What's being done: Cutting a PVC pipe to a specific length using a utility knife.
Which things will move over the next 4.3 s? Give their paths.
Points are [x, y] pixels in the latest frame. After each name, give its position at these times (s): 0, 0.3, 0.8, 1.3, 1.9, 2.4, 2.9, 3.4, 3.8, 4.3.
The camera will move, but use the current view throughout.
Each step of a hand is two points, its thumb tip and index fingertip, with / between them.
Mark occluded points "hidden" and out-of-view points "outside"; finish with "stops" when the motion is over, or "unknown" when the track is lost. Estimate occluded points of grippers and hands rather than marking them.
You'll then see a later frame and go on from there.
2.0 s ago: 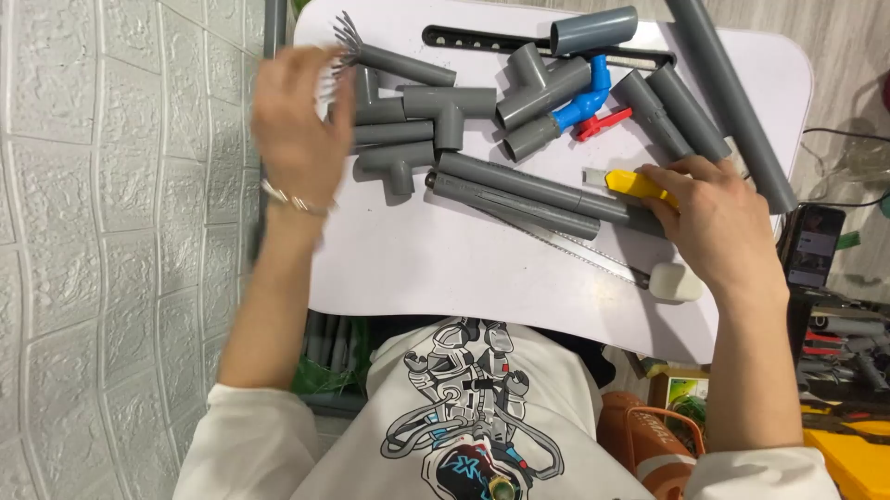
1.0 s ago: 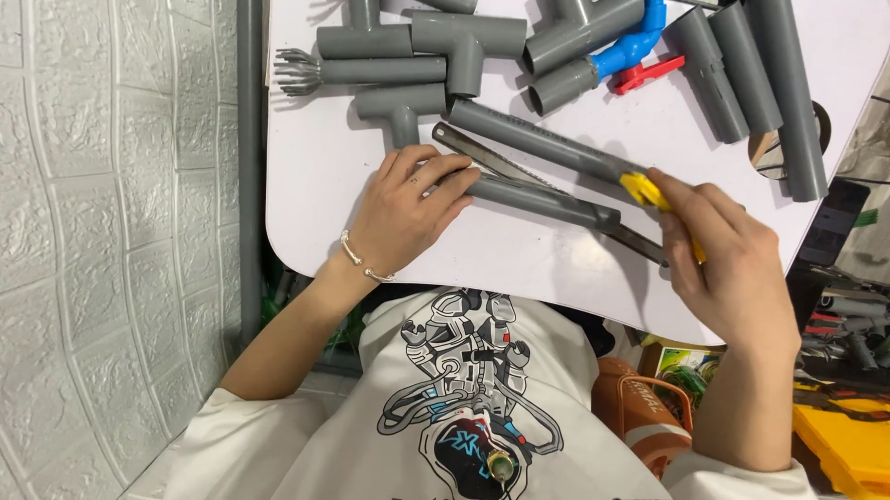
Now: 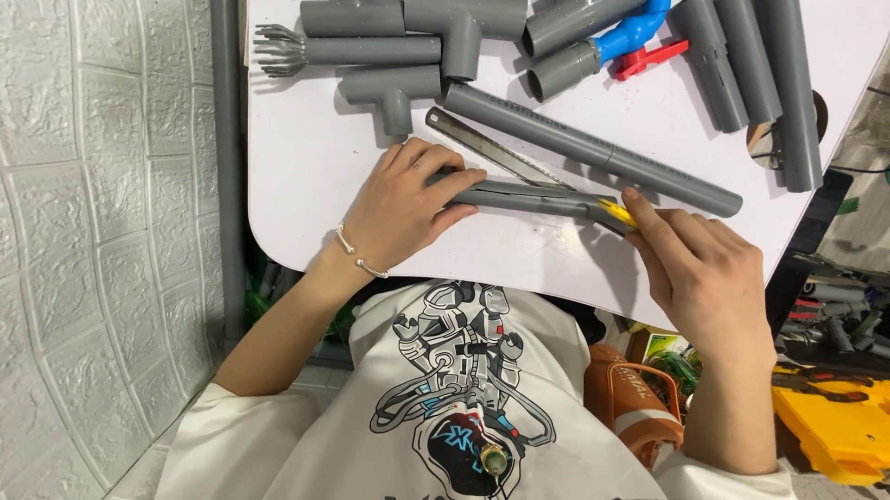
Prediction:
yellow utility knife: [624, 217] [603, 223] [553, 212] [550, 209] [550, 210] [548, 211] [549, 211] [550, 213] [553, 214] [560, 215]
right hand: [635, 226]/[632, 187] [617, 228]/[584, 191] [564, 222]/[531, 187] [563, 226]/[524, 187] [567, 224]/[524, 187] [566, 225]/[525, 188] [565, 226]/[523, 186] [562, 232]/[525, 192] [565, 231]/[527, 192] [574, 231]/[534, 192]

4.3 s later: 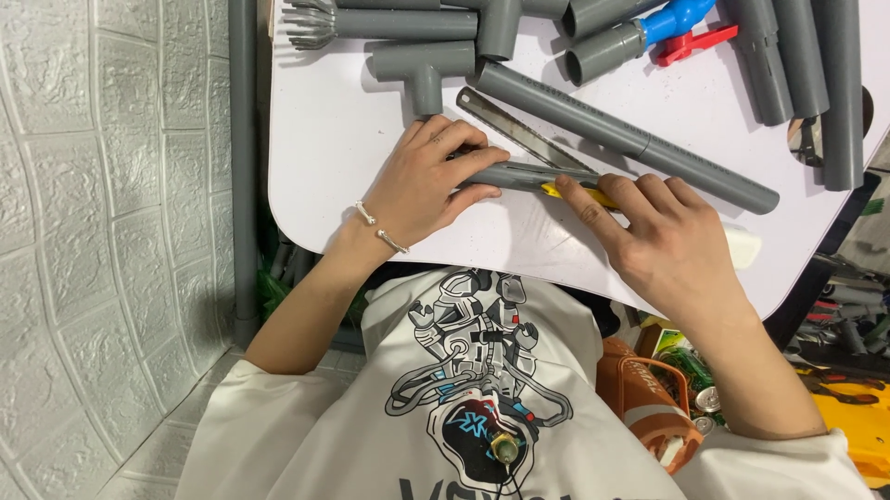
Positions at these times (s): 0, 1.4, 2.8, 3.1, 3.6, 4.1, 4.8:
gray PVC pipe with a lengthwise slit: [528, 176] [535, 176] [549, 179] stops
yellow utility knife: [587, 196] [611, 199] [637, 204] [640, 207] [643, 206] stops
right hand: [600, 213]/[562, 171] [627, 217]/[587, 171] [660, 227]/[616, 176] [662, 227]/[619, 179] [666, 224]/[620, 177] stops

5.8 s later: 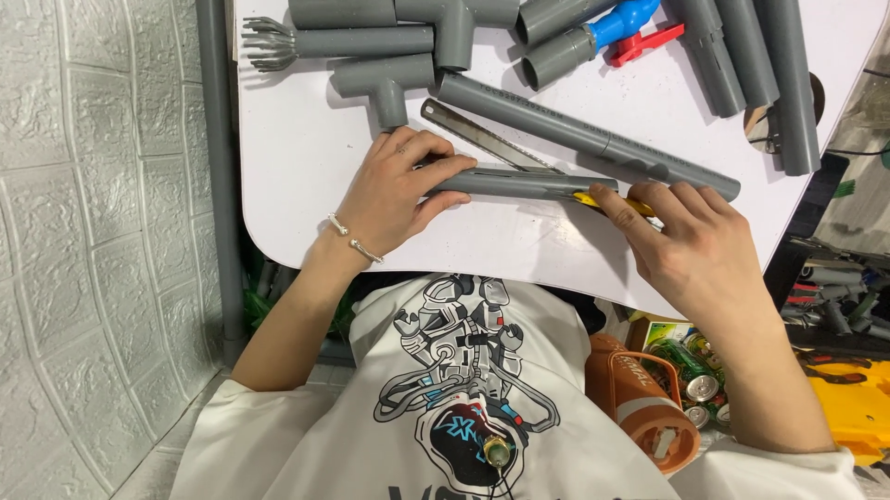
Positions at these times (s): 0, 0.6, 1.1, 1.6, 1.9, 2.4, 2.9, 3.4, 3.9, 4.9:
gray PVC pipe with a lengthwise slit: [520, 183] [520, 182] [519, 182] [514, 188] [512, 207] [456, 260] [445, 283] [426, 291] [381, 353] [368, 370]
yellow utility knife: [623, 204] [624, 202] [623, 204] [611, 206] [630, 236] [576, 306] [543, 327] [531, 321] [542, 356] [610, 364]
left hand: [467, 199]/[473, 164] [468, 200]/[474, 162] [466, 200]/[472, 162] [471, 200]/[472, 171] [465, 228]/[463, 186] [425, 227]/[504, 190] [387, 225]/[494, 181] [348, 260]/[459, 179] [363, 409]/[413, 280] [166, 277]/[446, 244]
right hand: [638, 215]/[595, 178] [642, 215]/[598, 177] [642, 219]/[594, 177] [628, 218]/[589, 180] [628, 250]/[630, 204] [576, 312]/[601, 247] [536, 332]/[557, 274] [521, 328]/[553, 272] [531, 358]/[567, 306] [577, 355]/[676, 301]

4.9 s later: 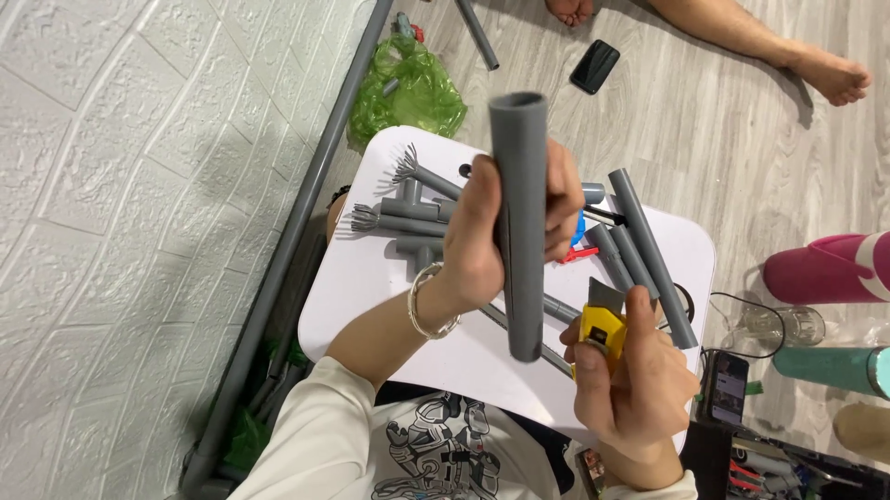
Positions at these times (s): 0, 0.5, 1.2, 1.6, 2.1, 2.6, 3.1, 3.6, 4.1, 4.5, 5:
gray PVC pipe with a lengthwise slit: [523, 229] [564, 240] [607, 212] [612, 203] [611, 199] [613, 198] [619, 200] [613, 191] [619, 194] [611, 180] [606, 171]
yellow utility knife: [599, 333] [596, 315] [612, 291] [614, 287] [613, 283] [617, 281] [621, 278] [614, 275] [619, 276] [613, 268] [604, 264]
left hand: [486, 170]/[560, 189] [540, 202]/[605, 208] [589, 183]/[646, 185] [596, 190]/[656, 161] [594, 185]/[654, 158] [600, 193]/[652, 153] [611, 205]/[661, 151] [602, 181]/[653, 147] [608, 186]/[659, 150] [601, 162]/[647, 146] [581, 152]/[638, 148]
right hand: [578, 335]/[637, 287] [584, 322]/[635, 283] [599, 296]/[649, 259] [603, 292]/[656, 253] [601, 291]/[656, 250] [606, 285]/[662, 251] [609, 285]/[666, 249] [604, 282]/[657, 242] [606, 281]/[661, 245] [599, 280]/[647, 235] [595, 279]/[634, 231]

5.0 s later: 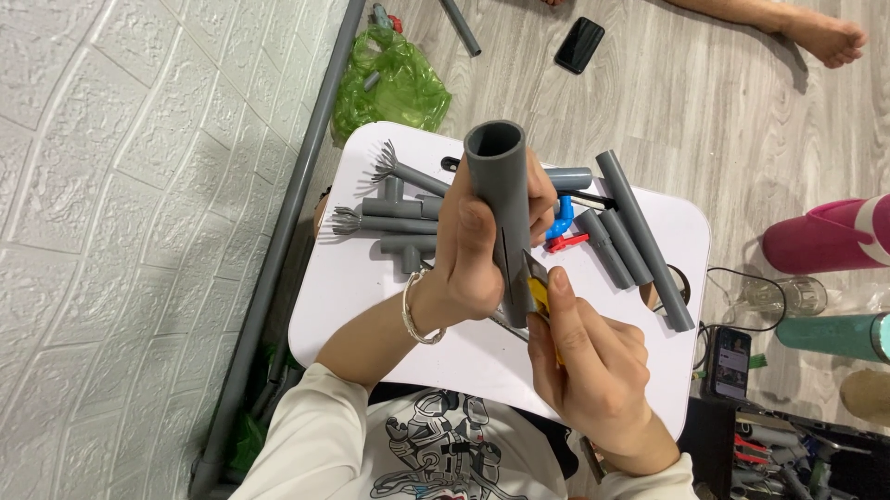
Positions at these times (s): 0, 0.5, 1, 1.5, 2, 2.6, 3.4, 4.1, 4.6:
gray PVC pipe with a lengthwise slit: [509, 222] [495, 215] [487, 216] [496, 217] [510, 222] [525, 228] [504, 211] [489, 207] [490, 212]
left hand: [480, 212]/[536, 200] [463, 201]/[523, 190] [454, 210]/[515, 193] [471, 209]/[520, 195] [493, 217]/[532, 205] [515, 219]/[557, 180] [483, 194]/[528, 188] [461, 189]/[514, 184] [460, 195]/[513, 187]
right hand: [540, 313]/[558, 266] [536, 314]/[549, 265] [534, 315]/[549, 270] [535, 316]/[556, 268] [546, 314]/[568, 268] [554, 311]/[583, 266] [539, 311]/[559, 261] [533, 312]/[545, 262] [533, 315]/[549, 263]

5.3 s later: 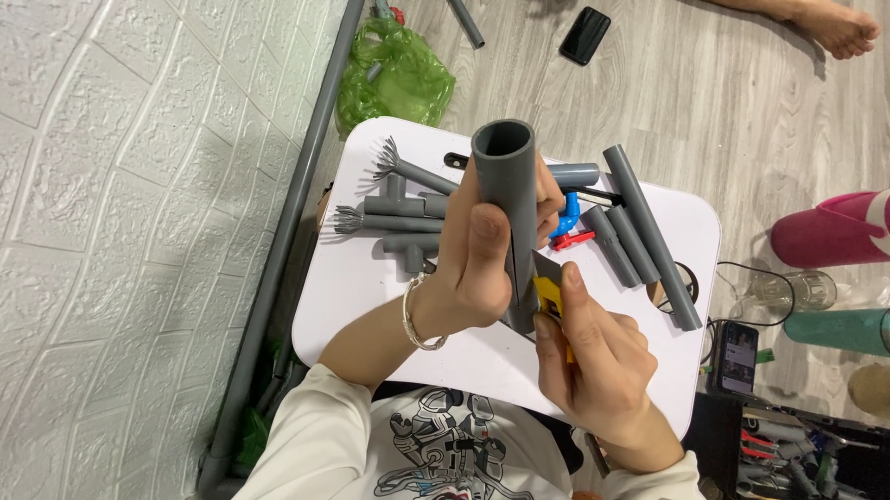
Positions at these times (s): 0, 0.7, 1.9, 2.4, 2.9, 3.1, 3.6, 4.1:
gray PVC pipe with a lengthwise slit: [516, 222] [506, 218] [506, 217] [518, 224] [532, 232] [528, 228] [505, 216] [497, 212]
left hand: [498, 215]/[536, 207] [481, 208]/[532, 193] [484, 204]/[533, 196] [505, 211]/[543, 201] [525, 217]/[561, 188] [520, 213]/[557, 184] [486, 196]/[530, 185] [469, 195]/[522, 183]
right hand: [547, 313]/[572, 264] [541, 312]/[563, 260] [540, 313]/[561, 262] [547, 309]/[571, 263] [556, 307]/[586, 258] [552, 308]/[581, 259] [537, 310]/[559, 256] [536, 317]/[549, 265]

